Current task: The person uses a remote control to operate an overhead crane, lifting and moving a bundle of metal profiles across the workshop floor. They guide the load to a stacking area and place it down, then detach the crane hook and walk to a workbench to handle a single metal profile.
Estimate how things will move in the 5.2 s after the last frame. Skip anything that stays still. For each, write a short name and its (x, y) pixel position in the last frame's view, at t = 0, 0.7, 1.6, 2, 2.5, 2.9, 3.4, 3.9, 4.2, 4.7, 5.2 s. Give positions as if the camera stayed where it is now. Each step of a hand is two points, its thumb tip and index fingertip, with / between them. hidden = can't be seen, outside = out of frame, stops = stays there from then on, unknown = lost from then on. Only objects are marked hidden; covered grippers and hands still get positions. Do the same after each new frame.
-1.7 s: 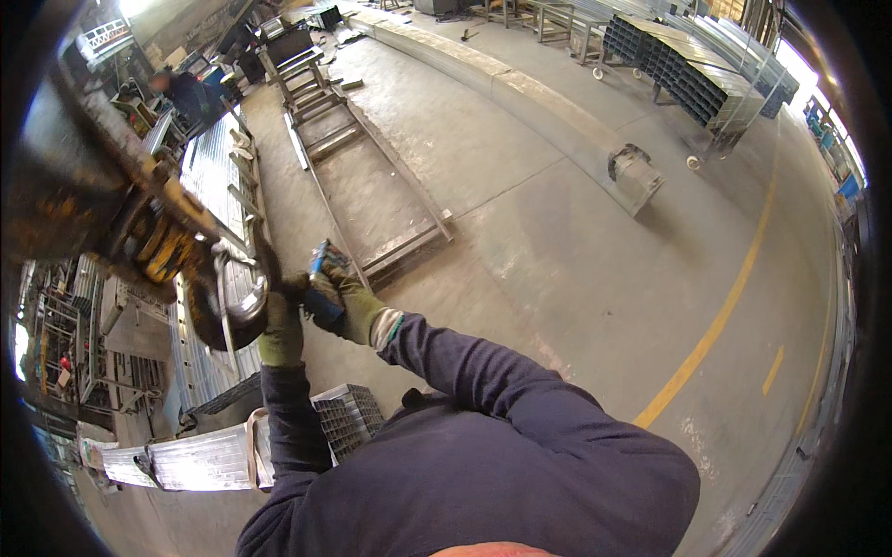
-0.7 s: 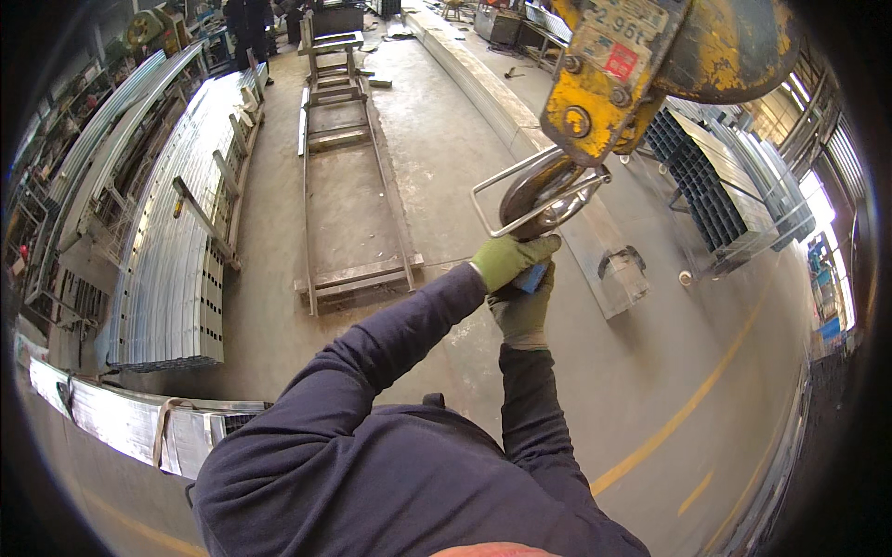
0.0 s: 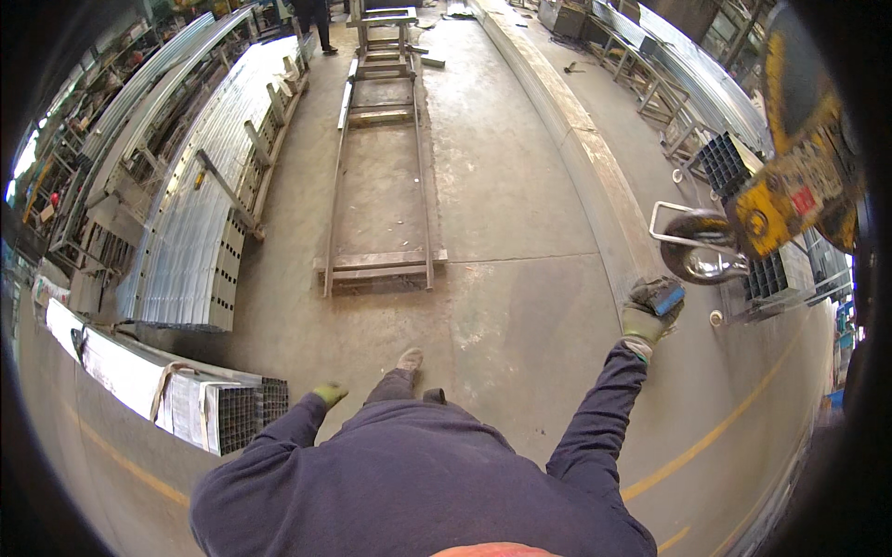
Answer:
blue crane remote control: (663, 298) (690, 357) hidden hidden hidden hidden hidden hidden hidden hidden hidden
left hand: (349, 390)/(341, 390) (381, 265)/(378, 265) (418, 252)/(413, 259) (439, 230)/(434, 234) (453, 153)/(443, 161) (465, 87)/(458, 94) (440, 38)/(429, 40) (418, 25)/(405, 25) (414, 36)/(400, 40) (426, 20)/(421, 24) (426, 0)/(422, 5)
right hand: (684, 298)/(674, 282) (685, 360)/(682, 341) (654, 125)/(643, 130) unknown

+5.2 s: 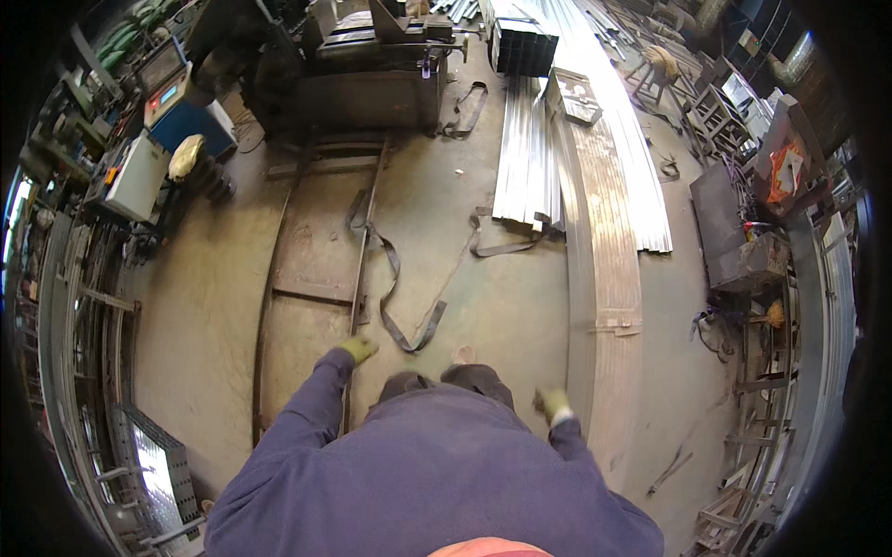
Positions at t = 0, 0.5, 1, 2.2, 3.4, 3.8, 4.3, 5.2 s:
small red vise handwheel: (464, 49) (464, 49) (464, 49) (486, 47) (488, 67) (484, 50) stops
left hand: (379, 346)/(370, 345) (386, 238)/(378, 248) (434, 65)/(428, 69) (477, 72)/(466, 77) stops
right hand: (533, 390)/(530, 393) (523, 138)/(528, 135) (480, 43)/(484, 37) (495, 45)/(485, 45) (488, 63)/(483, 64) (492, 43)/(490, 49) (483, 55)/(481, 58) (484, 43)/(481, 48)

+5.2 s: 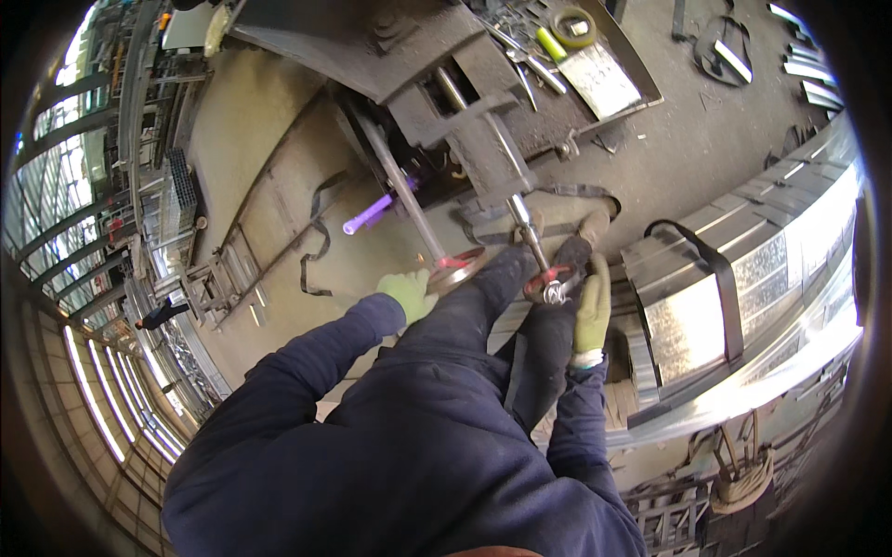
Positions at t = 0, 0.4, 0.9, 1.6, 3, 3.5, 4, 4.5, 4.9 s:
small red vise handwheel: (552, 284) (551, 281) (550, 281) (540, 274) (555, 280) (549, 279) (540, 296) stops
left hand: (433, 297)/(420, 280) (435, 295)/(421, 280) (431, 293)/(419, 276) (498, 286)/(490, 258) (547, 296)/(541, 276) (529, 300)/(533, 286) (532, 328)/(528, 314) (536, 327)/(529, 322) (539, 325)/(531, 316)
right hand: (576, 280)/(572, 265) (596, 266)/(580, 251) (573, 301)/(540, 290) (689, 313)/(696, 307) (744, 297)/(755, 320) (737, 301)/(750, 327) (726, 344)/(731, 336) outside outside

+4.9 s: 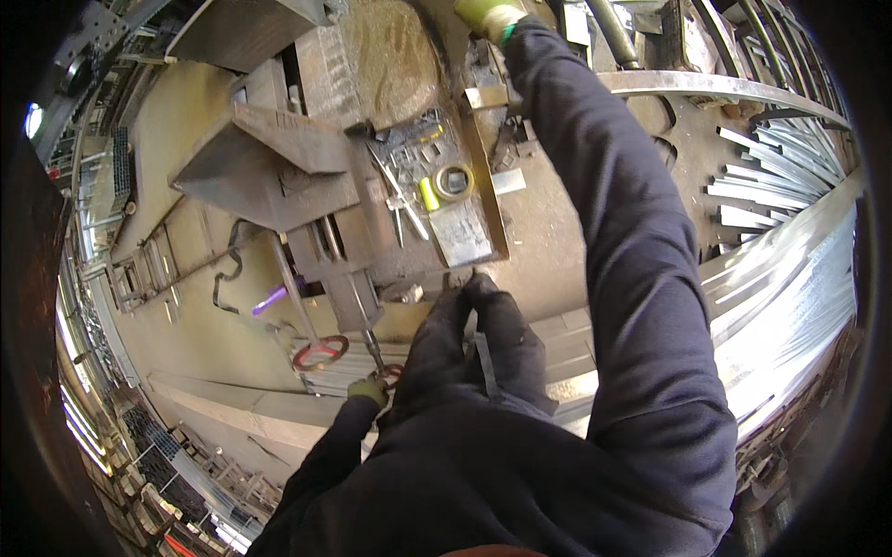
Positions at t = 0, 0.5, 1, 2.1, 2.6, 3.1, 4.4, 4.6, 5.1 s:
small red vise handwheel: (386, 379) (383, 368) hidden (388, 359) stops
flat metal sheet: (446, 28) (636, 174) (682, 219) (638, 128) stops
left hand: (385, 395)/(382, 386) (411, 370)/(395, 360) (461, 228)/(422, 212) (441, 132)/(427, 128) (411, 71)/(381, 89) (405, 53)/(391, 65) (384, 87)/(378, 106) (368, 76)/(361, 93) (367, 90)/(355, 107)
right hand: (456, 18)/(456, 9) (724, 295)/(718, 291) (719, 285)/(722, 266) (578, 123)/(561, 120) (605, 75)/(588, 71) (607, 77)/(588, 79) (612, 90)/(593, 83) (616, 93)/(595, 86) (619, 92)/(596, 85)

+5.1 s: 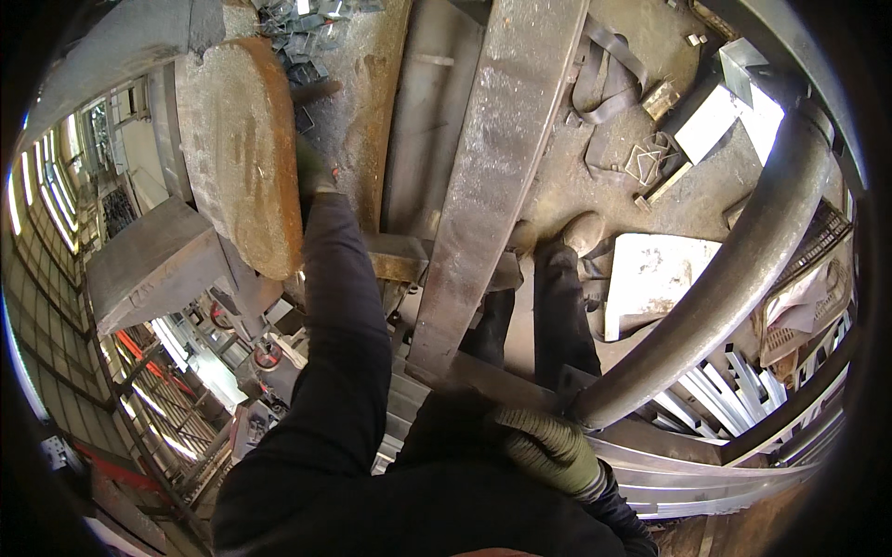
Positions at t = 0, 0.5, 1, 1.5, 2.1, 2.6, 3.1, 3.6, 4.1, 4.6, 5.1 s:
long galvanized metal profile: hidden hidden hidden hidden (551, 489) (546, 479) (641, 514) (594, 431) (518, 338) (576, 78) (574, 37)
left hand: (269, 133)/(268, 132) (272, 85)/(271, 85) (275, 82)/(273, 79) (363, 161)/(379, 128) (451, 232)/(395, 136) (495, 371)/(498, 327) (523, 491)/(547, 477) (500, 500)/(530, 508) (521, 473)/(552, 451) (458, 192)/(505, 163) (317, 56)/(305, 25)
right hand: (510, 449)/(499, 417) (509, 448)/(496, 417) (513, 440)/(504, 410) (523, 457)/(518, 441) (531, 490)/(527, 506) (521, 481)/(525, 477) (570, 529)/(585, 515) (499, 525)/(516, 514) (549, 523)/(582, 509) (676, 274)/(722, 209) (523, 28)/outside

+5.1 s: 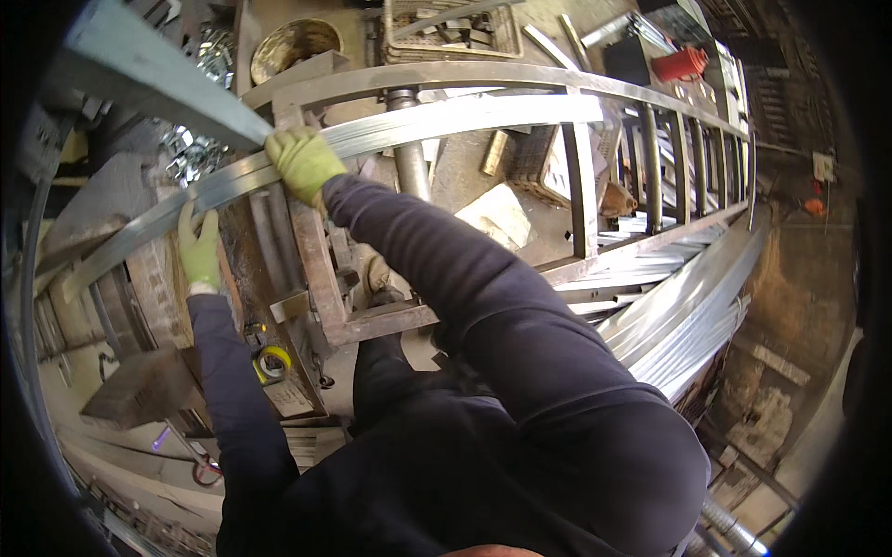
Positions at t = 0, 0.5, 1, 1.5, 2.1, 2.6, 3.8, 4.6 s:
long galvanized metal profile: (314, 149) (336, 142) (307, 123) (307, 123) (307, 123) (307, 123) (252, 120) (263, 93)
short rectangular metal offcut: (493, 153) (493, 153) (493, 153) (495, 171) (499, 202) (403, 276) (353, 394) (369, 410)
left hand: (212, 211)/(195, 200) (285, 195)/(280, 148) (319, 240)/(288, 216) (325, 272)/(284, 252) (335, 241)/(302, 221) (352, 344)/(319, 333) (366, 411)/(355, 401) (386, 420)/(381, 409)
right hand: (284, 162)/(277, 143) (493, 235)/(501, 214) (453, 197)/(470, 177) (449, 163)/(459, 150) (520, 203)/(511, 198) (446, 317)/(421, 247) (278, 165)/(263, 121) (316, 107)/(315, 80)

